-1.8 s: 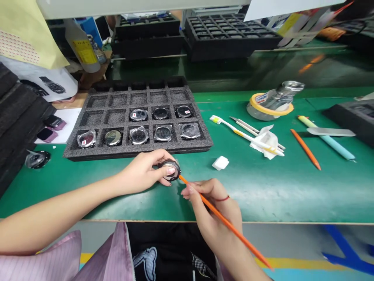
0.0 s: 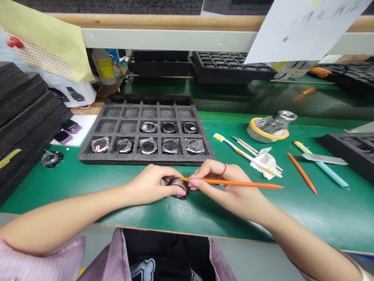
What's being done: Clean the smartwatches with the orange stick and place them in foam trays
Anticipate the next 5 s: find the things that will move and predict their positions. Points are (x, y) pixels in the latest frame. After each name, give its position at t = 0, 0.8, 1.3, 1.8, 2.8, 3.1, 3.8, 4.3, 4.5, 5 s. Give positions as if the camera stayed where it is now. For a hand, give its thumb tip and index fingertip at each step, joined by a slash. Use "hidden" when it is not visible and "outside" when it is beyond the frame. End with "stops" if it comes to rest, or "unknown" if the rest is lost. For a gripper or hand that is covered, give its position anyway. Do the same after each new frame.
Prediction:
long thin orange stick: (231, 183) (240, 213) (225, 177) (241, 228) (226, 208) (229, 202) (255, 225) (239, 207) (234, 208) (226, 233)
left hand: (186, 194)/(186, 187) (185, 189)/(184, 185) (185, 192)/(183, 188) (187, 189)/(184, 185) (185, 188)/(183, 185) (185, 189)/(183, 185) (182, 184)/(185, 176) (184, 191)/(185, 183) (184, 190)/(183, 182) (183, 188)/(180, 182)
right hand: (192, 179)/(196, 185) (197, 188)/(201, 196) (186, 177)/(194, 184) (200, 198)/(202, 206) (196, 187)/(199, 197) (196, 183)/(198, 194) (211, 195)/(210, 197) (198, 185)/(200, 191) (196, 190)/(200, 198) (194, 202)/(196, 209)

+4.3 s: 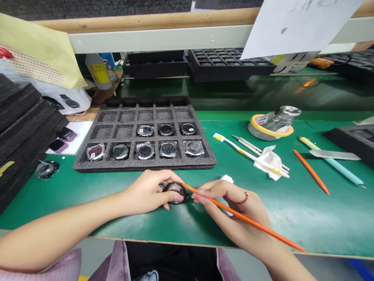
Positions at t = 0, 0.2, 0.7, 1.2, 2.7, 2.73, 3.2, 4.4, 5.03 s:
long thin orange stick: (243, 218) (238, 219) (231, 247) (241, 232) (236, 255) (238, 252) (226, 259) (244, 235) (256, 167)
white and yellow toothbrush: (250, 156) (250, 156) (250, 156) (250, 156) (250, 156) (250, 156) (250, 156) (250, 156) (237, 153)
left hand: (183, 199)/(184, 189) (183, 197)/(183, 189) (183, 196)/(180, 188) (184, 195)/(184, 188) (182, 188)/(182, 186) (182, 188)/(182, 186) (183, 185)/(183, 184) (186, 203)/(180, 178) (183, 204)/(184, 182)
right hand: (198, 193)/(200, 200) (196, 198)/(201, 207) (195, 211)/(197, 219) (201, 202)/(202, 206) (197, 211)/(197, 217) (197, 210)/(197, 216) (196, 209)/(194, 215) (213, 190)/(202, 187) (232, 160)/(227, 152)

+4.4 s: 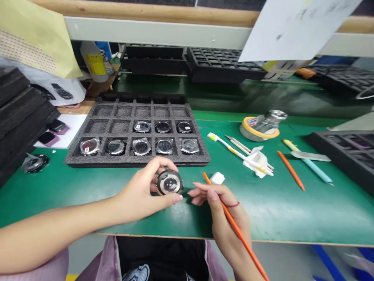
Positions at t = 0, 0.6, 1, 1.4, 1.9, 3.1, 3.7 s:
long thin orange stick: (235, 227) (248, 165) (249, 216) (270, 233) (247, 241) (244, 232) (246, 219)
white and yellow toothbrush: (240, 155) (231, 152) (231, 185) (243, 194) (221, 204) (218, 197) (227, 185)
left hand: (183, 198)/(177, 174) (179, 199)/(180, 178) (181, 202)/(179, 181) (179, 200)/(178, 178) (184, 204)/(175, 188) (180, 172)/(178, 181) (180, 175)/(176, 183)
right hand: (208, 186)/(197, 183) (227, 158)/(222, 150) (233, 191)/(210, 181) (246, 204)/(226, 184) (241, 217)/(216, 199) (222, 192)/(215, 193) (227, 187)/(220, 182)

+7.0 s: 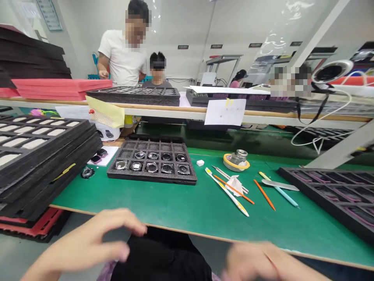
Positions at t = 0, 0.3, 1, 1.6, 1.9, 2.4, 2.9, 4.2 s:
bunch of clear plastic films: hidden hidden (153, 167) (153, 161) (156, 157) (152, 153) (142, 153) (122, 162)
left hand: (116, 247)/(124, 231) (151, 178)/(155, 175) (154, 163)/(153, 164) (152, 152)/(156, 156) (157, 153)/(159, 153) (154, 149)/(154, 152) (142, 150)/(143, 151) (125, 156)/(126, 158)
right hand: (223, 256)/(220, 247) (191, 176)/(188, 172) (184, 166)/(187, 172) (172, 162)/(174, 164) (170, 164)/(173, 166) (172, 166)/(173, 168) (170, 165)/(174, 167) (163, 163)/(168, 165)

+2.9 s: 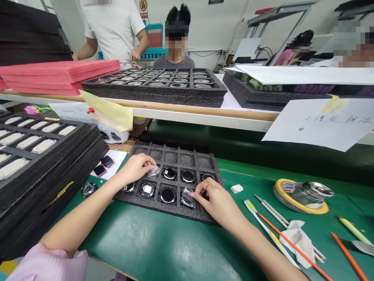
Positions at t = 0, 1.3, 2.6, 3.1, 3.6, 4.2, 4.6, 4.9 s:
bunch of clear plastic films: (153, 169) (127, 185) (129, 186) (133, 215) (187, 204) (207, 160) (208, 176) (227, 159)
left hand: (153, 165)/(155, 165) (131, 178)/(132, 177) (136, 183)/(135, 184) (134, 203)/(135, 199) (182, 221)/(189, 196) (170, 207)/(178, 206) stops
right hand: (191, 191)/(196, 195) (182, 190)/(188, 193) (189, 227)/(187, 231) (185, 241)/(180, 215) (197, 197)/(191, 198) (212, 158)/(212, 159) (210, 175)/(214, 176) (226, 158)/(226, 159)

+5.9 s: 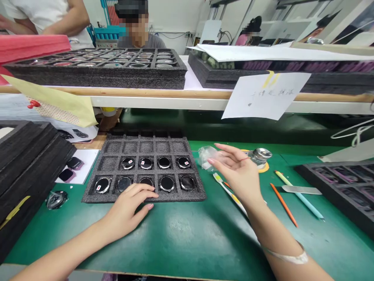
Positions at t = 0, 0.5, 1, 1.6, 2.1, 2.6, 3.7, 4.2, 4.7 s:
bunch of clear plastic films: (207, 158) (176, 235) (195, 218) (176, 224) (175, 232) (181, 227) hidden hidden hidden
left hand: (150, 204)/(159, 199) (182, 244)/(184, 215) (130, 198)/(129, 184) (165, 222)/(169, 213) (179, 239)/(180, 213) (182, 213)/(182, 222) (129, 119)/(124, 115) unknown
right hand: (207, 161)/(210, 152) (185, 235)/(179, 238) (204, 215)/(199, 213) (180, 219)/(177, 212) (181, 220)/(177, 213) (217, 225)/(208, 226) unknown

